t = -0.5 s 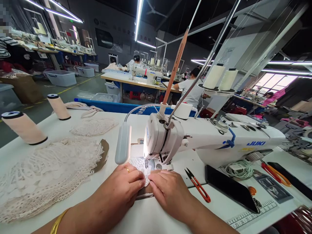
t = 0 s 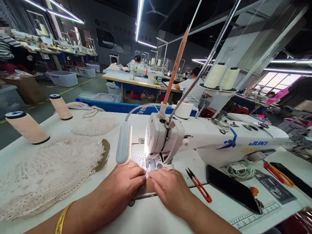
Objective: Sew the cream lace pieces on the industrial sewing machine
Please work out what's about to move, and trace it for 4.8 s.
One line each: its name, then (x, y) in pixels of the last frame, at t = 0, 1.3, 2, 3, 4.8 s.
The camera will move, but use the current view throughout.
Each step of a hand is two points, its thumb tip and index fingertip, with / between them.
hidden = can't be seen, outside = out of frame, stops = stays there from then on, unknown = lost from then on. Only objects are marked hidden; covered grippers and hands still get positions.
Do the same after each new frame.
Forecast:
cream lace piece: (141, 162) (138, 172) (154, 173) (152, 169) (141, 143)
left hand: (138, 180)/(148, 182) (133, 164)/(130, 173) (138, 178)/(150, 183) (136, 179)/(147, 182) (146, 136)/(145, 136)
right hand: (157, 178)/(150, 181) (139, 199)/(135, 185) (167, 174)/(159, 176) (163, 179)/(151, 177) (158, 178)/(149, 179)

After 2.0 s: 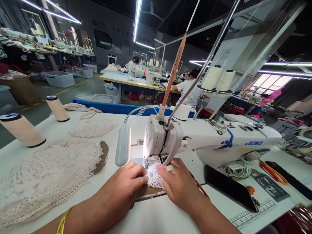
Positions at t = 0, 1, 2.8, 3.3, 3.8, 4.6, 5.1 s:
cream lace piece: (154, 174) (152, 171) (140, 145) (118, 136) (93, 127) stops
cream lace piece: hidden hidden hidden hidden hidden (62, 180) (51, 186)
left hand: (138, 180)/(149, 185) (136, 181)/(146, 184) (145, 137)/(144, 137) unknown
right hand: (166, 175)/(158, 177) (162, 180)/(151, 179) (158, 179)/(148, 181) (158, 178)/(147, 176) (156, 178)/(147, 177) (155, 182)/(147, 181) (155, 182)/(146, 181)

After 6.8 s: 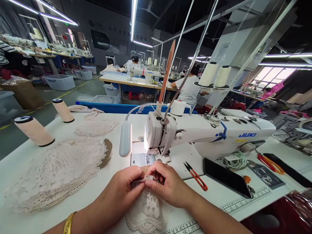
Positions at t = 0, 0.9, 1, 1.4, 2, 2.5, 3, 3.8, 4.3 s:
cream lace piece: (147, 205) (147, 201) (147, 201) (148, 197) (149, 194) (151, 186) (151, 185) (152, 169) (151, 165)
left hand: (146, 181)/(136, 189) (149, 177)/(144, 184) (147, 173)/(141, 183) (144, 170)/(144, 178) (144, 171)/(148, 177) (144, 171)/(149, 171) (144, 171)/(149, 171) unknown
right hand: (145, 183)/(148, 180) (151, 177)/(152, 180) (151, 174)/(152, 178) (152, 169)/(150, 168) (158, 173)/(148, 176) (159, 170)/(151, 167) (160, 169)/(150, 164) (155, 169)/(152, 174) (156, 162)/(154, 169)

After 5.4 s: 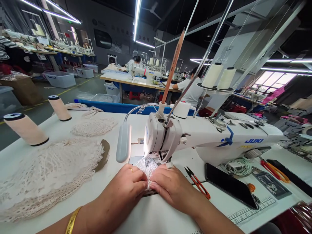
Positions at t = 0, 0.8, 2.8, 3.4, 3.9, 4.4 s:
left hand: (148, 183)/(149, 192) (149, 164)/(144, 178) (120, 140)/(130, 143) (132, 166)/(138, 171) (141, 201)/(145, 208) (126, 169)/(140, 170)
right hand: (151, 184)/(156, 189) (156, 169)/(149, 168) (157, 179)/(151, 181) (158, 173)/(152, 175) (154, 214)/(156, 219) (162, 172)/(164, 182)

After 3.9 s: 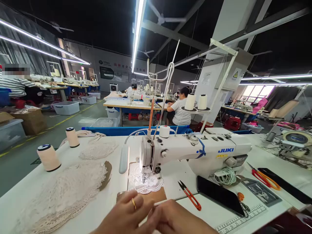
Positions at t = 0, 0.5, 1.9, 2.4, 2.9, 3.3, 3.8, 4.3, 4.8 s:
cream lace piece: (146, 181) (146, 181) (149, 180) (147, 184) (145, 187) stops
orange thread snips: (190, 196) hidden (172, 190) (179, 186) stops
left hand: (139, 211)/(143, 218) (127, 183)/(138, 184) (141, 183)/(139, 193) (139, 177)/(140, 185) stops
right hand: (150, 220)/(152, 228) (158, 187)/(160, 196) (168, 189)/(169, 192) (149, 176)/(151, 180) (144, 178)/(147, 178) stops

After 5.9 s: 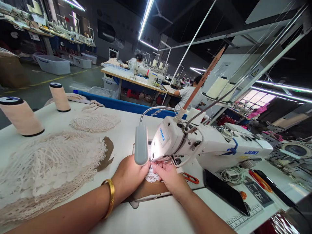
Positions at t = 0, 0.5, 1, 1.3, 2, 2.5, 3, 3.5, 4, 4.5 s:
cream lace piece: (153, 174) (153, 174) (153, 174) (153, 174) (152, 173) (159, 168) (150, 177) (150, 189) (152, 186) (152, 185)
left hand: (146, 161)/(142, 170) (147, 161)/(143, 169) (147, 162)/(142, 169) (146, 162)/(142, 170) (149, 164)/(144, 170) (148, 173)/(149, 179) (144, 199)/(147, 206) (144, 185)/(147, 190) (144, 183)/(151, 181) (144, 183)/(152, 182)
right hand: (151, 163)/(150, 164) (150, 163)/(150, 163) (150, 163)/(150, 164) (150, 163)/(151, 162) (151, 160)/(151, 164) (177, 168)/(175, 165) (164, 177)/(155, 175) (164, 187)/(157, 190) (165, 181)/(154, 177) (165, 181)/(155, 178)

